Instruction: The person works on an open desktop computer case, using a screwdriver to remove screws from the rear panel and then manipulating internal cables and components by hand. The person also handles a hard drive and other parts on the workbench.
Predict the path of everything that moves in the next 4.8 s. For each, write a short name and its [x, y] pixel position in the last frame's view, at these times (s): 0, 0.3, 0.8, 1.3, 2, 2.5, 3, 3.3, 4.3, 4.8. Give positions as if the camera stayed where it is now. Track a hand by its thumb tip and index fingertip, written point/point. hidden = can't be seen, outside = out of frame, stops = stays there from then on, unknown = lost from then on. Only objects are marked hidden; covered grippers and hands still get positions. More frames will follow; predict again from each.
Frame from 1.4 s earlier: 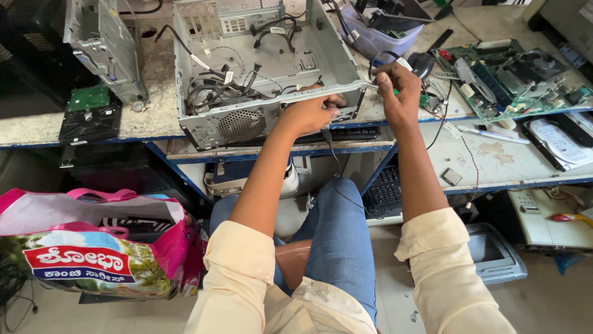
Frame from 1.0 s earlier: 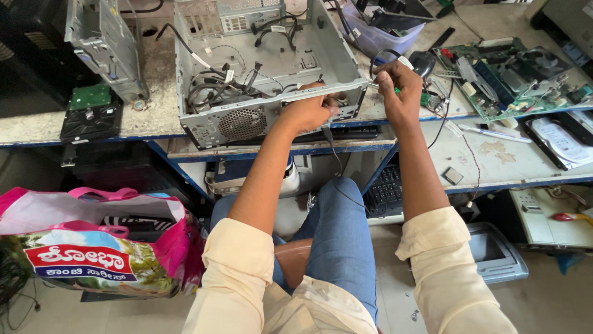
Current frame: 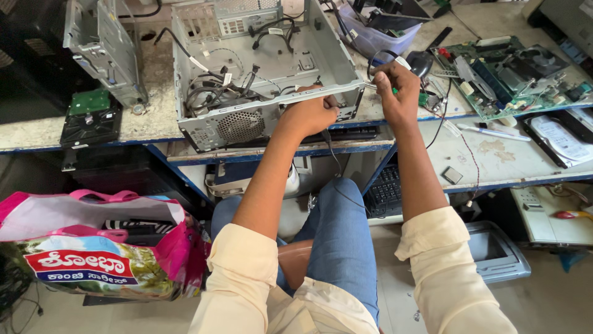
thin black cable with grey plug: [326, 136] [326, 136] [326, 136] [326, 136] [326, 136] [326, 136] [324, 146] [325, 146] [323, 135] [290, 114]
left hand: [336, 112]/[331, 110] [331, 117]/[330, 107] [332, 116]/[331, 107] [333, 112]/[337, 91] [312, 99]/[292, 72] [305, 99]/[282, 79] [308, 103]/[282, 84] [297, 134]/[291, 94] [292, 113]/[291, 89] [290, 130]/[294, 112]
right hand: [378, 72]/[375, 76] [377, 72]/[375, 76] [374, 74]/[375, 78] [382, 70]/[374, 79] [374, 75]/[378, 81] [358, 127]/[368, 139] [326, 136]/[324, 156] [327, 135]/[325, 154] [326, 138]/[311, 147] [293, 131]/[288, 137]

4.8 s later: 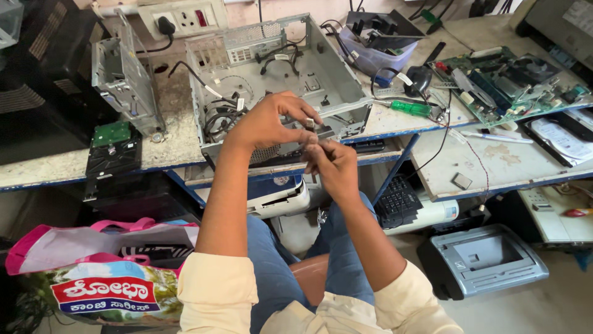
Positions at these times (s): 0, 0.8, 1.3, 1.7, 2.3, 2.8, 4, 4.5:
green-handled screwdriver: [401, 106] [406, 100] [371, 171] [365, 177] [361, 179] [369, 174] [365, 174] [369, 171]
right hand: [312, 145]/[307, 152] [411, 105]/[418, 102] [372, 180]/[373, 170] [366, 184]/[367, 175] [366, 181]/[353, 177] [374, 182]/[381, 170] [362, 180]/[374, 175] [372, 172]/[378, 164]

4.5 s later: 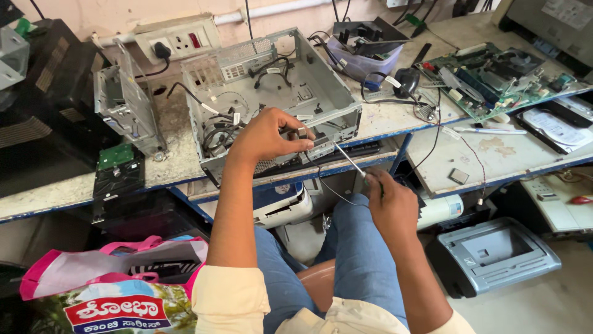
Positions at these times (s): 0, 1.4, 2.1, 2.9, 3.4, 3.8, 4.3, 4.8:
green-handled screwdriver: [365, 176] [359, 181] [362, 183] [353, 185] [372, 173] [339, 165] stops
right hand: [368, 177]/[374, 169] [359, 185]/[368, 170] [359, 186]/[365, 174] [357, 190]/[349, 186] [349, 174]/[359, 178] [339, 159]/[338, 153] [336, 149]/[338, 157] [336, 154]/[339, 157]

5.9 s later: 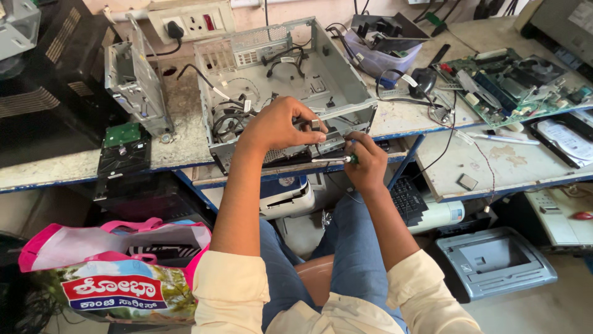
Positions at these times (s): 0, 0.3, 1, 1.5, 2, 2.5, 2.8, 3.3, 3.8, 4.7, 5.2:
green-handled screwdriver: [347, 159] [350, 162] [350, 162] [371, 153] [354, 161] [357, 160] [407, 119] [349, 151] [382, 160] [383, 126] [372, 152]
left hand: [324, 142]/[324, 130] [323, 142]/[323, 130] [323, 144]/[325, 130] [323, 143]/[324, 130] [321, 143]/[322, 131] [321, 144]/[323, 130] [322, 144]/[323, 132] [319, 143]/[320, 130] [323, 128]/[320, 106] [315, 166]/[334, 121] [314, 153]/[321, 137]
right hand: [348, 142]/[350, 147] [348, 147]/[352, 147] [352, 148]/[355, 150] [349, 142]/[360, 156] [347, 143]/[354, 156] [352, 146]/[357, 150] [389, 125]/[394, 124] [321, 148]/[340, 157] [348, 158]/[364, 166] [348, 127]/[356, 135] [352, 152]/[354, 169]

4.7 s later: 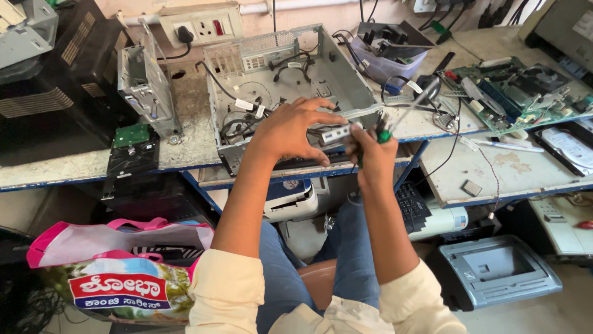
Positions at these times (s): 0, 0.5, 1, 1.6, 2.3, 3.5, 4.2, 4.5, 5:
green-handled screwdriver: [389, 128] [378, 154] [365, 169] [373, 175] [355, 153] [331, 142] [389, 146] [367, 153] [362, 157]
metal USB and audio port module: [338, 133] [344, 138] [345, 137] [345, 137] [341, 142] [333, 147] [346, 146] [338, 154] [335, 149]
thin black cable with grey plug: hidden hidden [350, 156] [337, 156] hidden hidden [333, 163] stops
left hand: [321, 166]/[340, 122] [321, 153]/[328, 137] [321, 155]/[324, 135] [320, 155]/[324, 136] [319, 154]/[320, 139] [324, 154]/[321, 137] [319, 156]/[321, 139] [319, 144]/[321, 134] [333, 123]/[319, 120]
right hand: [354, 128]/[362, 136] [358, 153]/[360, 170] [347, 164]/[352, 152] [339, 170]/[345, 162] [339, 156]/[356, 157] [334, 149]/[341, 145] [372, 141]/[369, 157] [348, 151]/[344, 159] [346, 150]/[342, 158]

